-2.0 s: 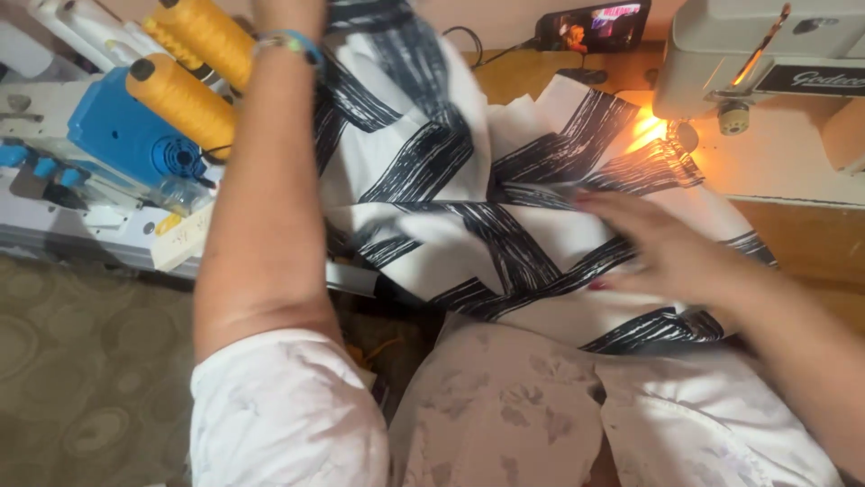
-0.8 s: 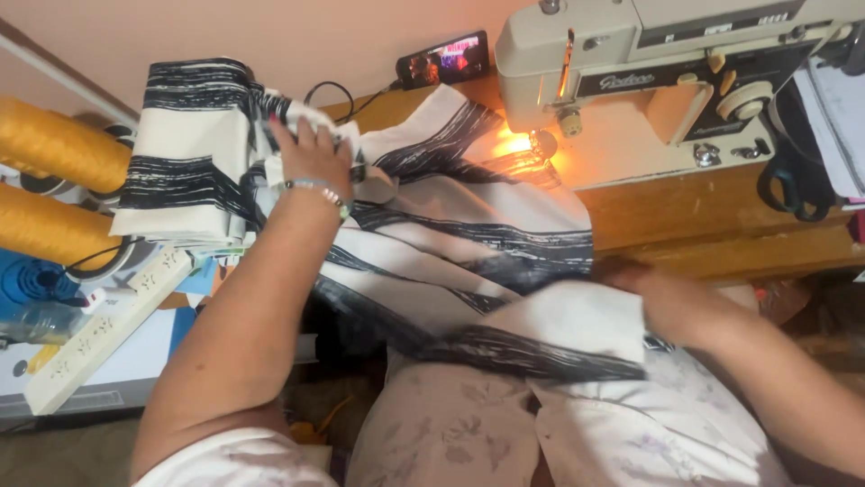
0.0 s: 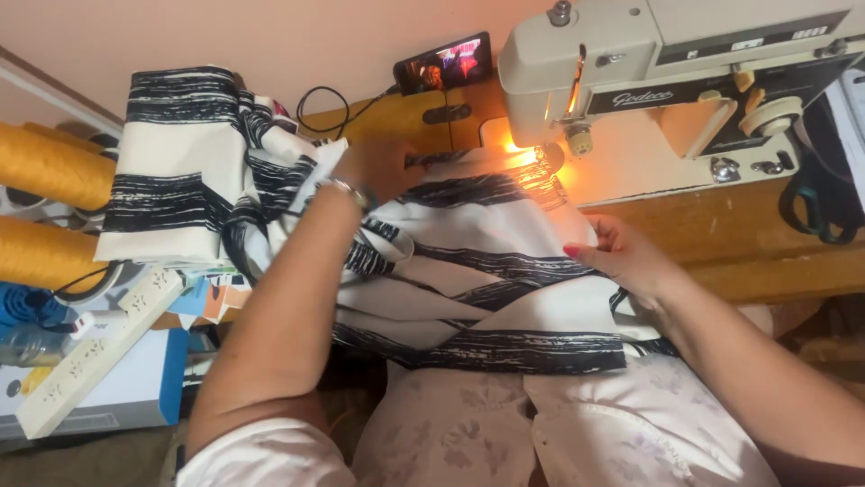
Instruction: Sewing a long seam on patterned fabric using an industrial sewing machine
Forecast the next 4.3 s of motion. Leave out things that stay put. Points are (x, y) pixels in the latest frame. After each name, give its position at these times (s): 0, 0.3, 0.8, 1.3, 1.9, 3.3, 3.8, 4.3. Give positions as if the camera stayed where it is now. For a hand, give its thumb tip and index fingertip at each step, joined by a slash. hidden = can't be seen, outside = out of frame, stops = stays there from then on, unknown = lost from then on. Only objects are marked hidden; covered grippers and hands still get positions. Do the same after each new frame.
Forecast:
black and white striped fabric: (446, 250) (439, 248) (415, 236) (415, 245) (420, 237) (413, 242) (408, 245) (409, 247)
left hand: (427, 171)/(419, 161) (405, 173)/(393, 170) (541, 252)/(536, 201) (559, 208)/(554, 177) (554, 228)/(549, 190) (554, 229)/(539, 182) (546, 236)/(540, 192) (543, 243)/(536, 199)
right hand: (560, 251)/(561, 229) (572, 258)/(576, 231) (573, 271)/(581, 244) (581, 290)/(574, 246) (637, 297)/(627, 271) (562, 220)/(572, 212) (552, 232)/(553, 226) (546, 236)/(551, 233)

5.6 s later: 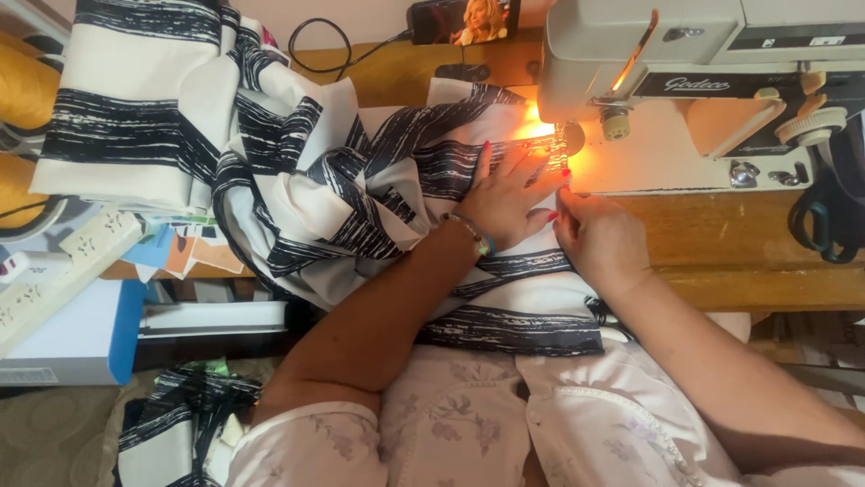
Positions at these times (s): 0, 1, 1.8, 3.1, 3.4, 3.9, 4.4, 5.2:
left hand: (552, 215)/(558, 182) (549, 195)/(553, 169) (554, 178)/(554, 131) (554, 194)/(550, 165) (559, 225)/(565, 187) (574, 259)/(577, 221) (561, 210)/(563, 177) (558, 235)/(560, 195)
right hand: (558, 217)/(562, 201) (557, 198)/(567, 202) (554, 178)/(567, 182) (573, 173)/(576, 171) (586, 192)/(584, 202) (573, 194)/(575, 194) (573, 205)/(583, 200) (564, 219)/(567, 217)

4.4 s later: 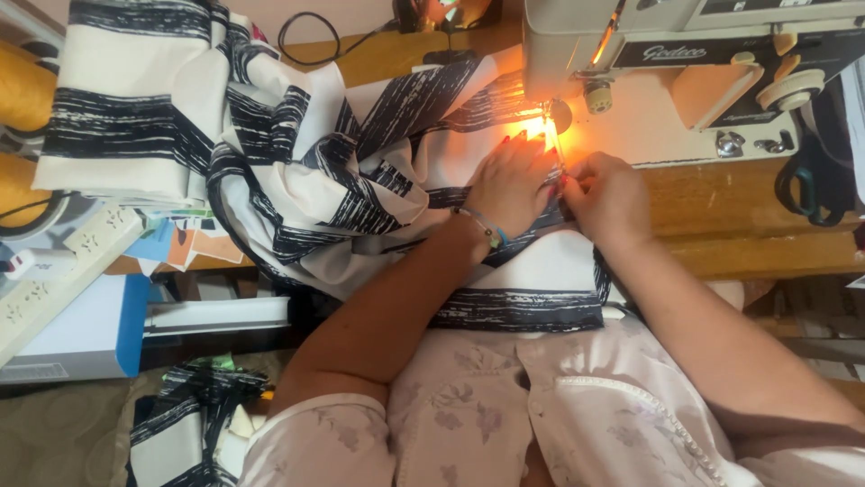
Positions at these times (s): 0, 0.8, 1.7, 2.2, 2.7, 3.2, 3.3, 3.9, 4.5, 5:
black and white striped fabric: (409, 203) (409, 204) (411, 204) (409, 202) (406, 193) (405, 189) (405, 190) (398, 181) (440, 200) (422, 201)
left hand: (552, 188)/(553, 155) (550, 211)/(550, 172) (545, 208)/(555, 167) (542, 197)/(551, 159) (540, 180)/(549, 149) (538, 170)/(548, 138) (538, 168)/(543, 128) (544, 154)/(540, 111) (467, 50)/(458, 37) (410, 82)/(421, 56)
right hand: (564, 182)/(573, 177) (555, 196)/(558, 194) (559, 199)/(557, 185) (557, 192)/(557, 183) (554, 172)/(557, 171) (554, 159)/(559, 163) (551, 158)/(559, 163) (546, 146)/(561, 154) (555, 152)/(562, 151) (558, 150)/(560, 142)

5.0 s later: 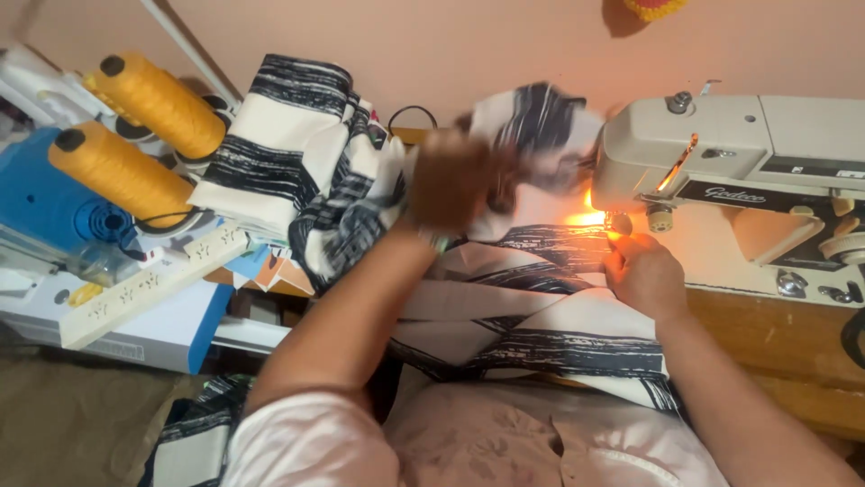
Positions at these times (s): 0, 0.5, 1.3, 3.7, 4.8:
black and white striped fabric: (480, 271) (487, 302) (480, 299) (452, 270) (453, 261)
left hand: (494, 174)/(509, 156) (500, 273)/(508, 250) (495, 204)/(518, 182) (550, 303)/(547, 248) (551, 302)/(548, 248)
right hand: (612, 251)/(615, 245) (605, 258)/(622, 245) (658, 393)/(647, 387) (742, 303)/(739, 289) (797, 344)/(793, 340)

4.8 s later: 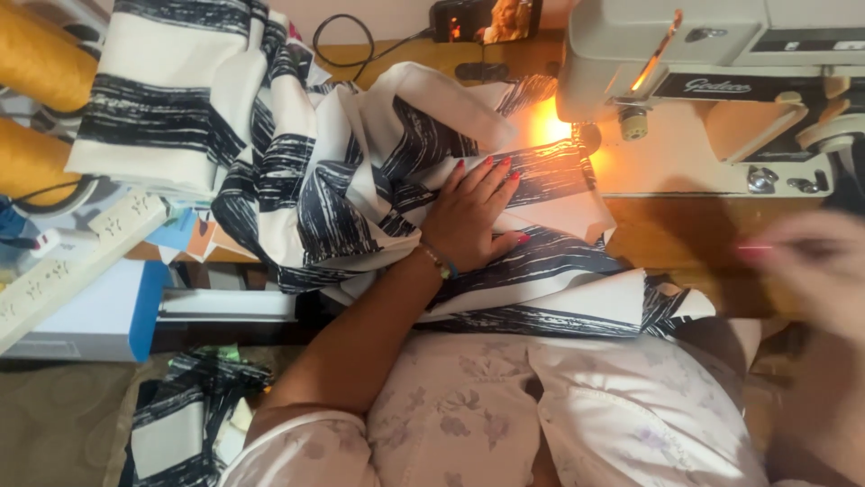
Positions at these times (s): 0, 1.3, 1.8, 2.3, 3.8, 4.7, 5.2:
black and white striped fabric: (412, 206) (438, 212) (432, 204) (429, 206) (422, 207) stops
left hand: (524, 238)/(516, 178) (592, 308)/(576, 305) (582, 199)/(582, 172) (577, 205)/(585, 170) (573, 205)/(581, 189) (563, 219)/(582, 190) (562, 217)/(579, 192)
right hand: (769, 246)/(764, 242) (616, 198)/(613, 208) (585, 199)/(599, 200) (584, 205)/(599, 201) (586, 216)/(593, 223) (574, 225)/(578, 222) (572, 226)/(579, 221)

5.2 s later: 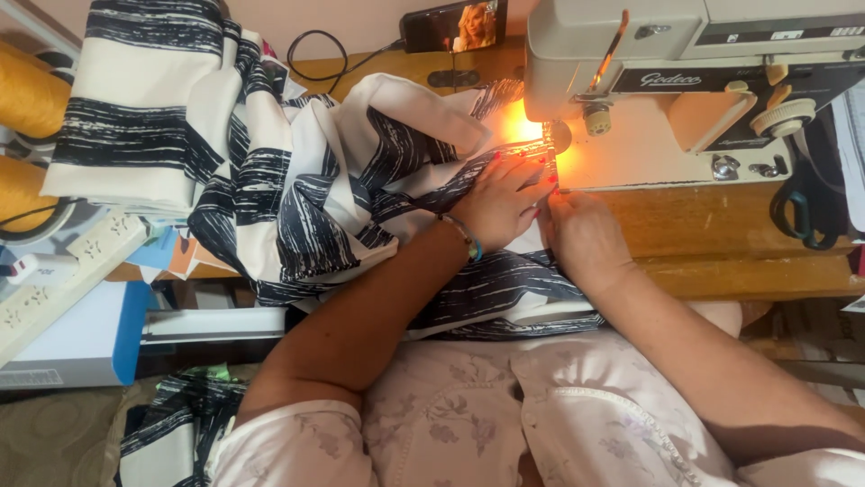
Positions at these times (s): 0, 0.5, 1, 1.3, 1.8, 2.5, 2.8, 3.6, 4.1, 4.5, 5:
black and white striped fabric: (399, 210) (398, 207) (398, 202) (398, 199) (397, 195) (397, 189) (396, 188) (410, 202) stops
left hand: (539, 213)/(553, 187) (538, 204)/(550, 181) (537, 194)/(547, 173) (539, 191)/(544, 168) (542, 182)/(544, 153) (538, 169)/(539, 131) (541, 165)/(544, 125) (559, 222)/(566, 191) (557, 236)/(568, 200) (558, 215)/(554, 171) (550, 223)/(551, 175)
right hand: (549, 220)/(555, 215) (547, 213)/(553, 202) (549, 202)/(555, 200) (547, 196)/(557, 195) (543, 186)/(554, 178) (545, 177)/(556, 161) (552, 179)/(560, 170) (565, 181)/(569, 178) (572, 188)/(575, 189) (574, 201)/(573, 194) (561, 216)/(558, 203)

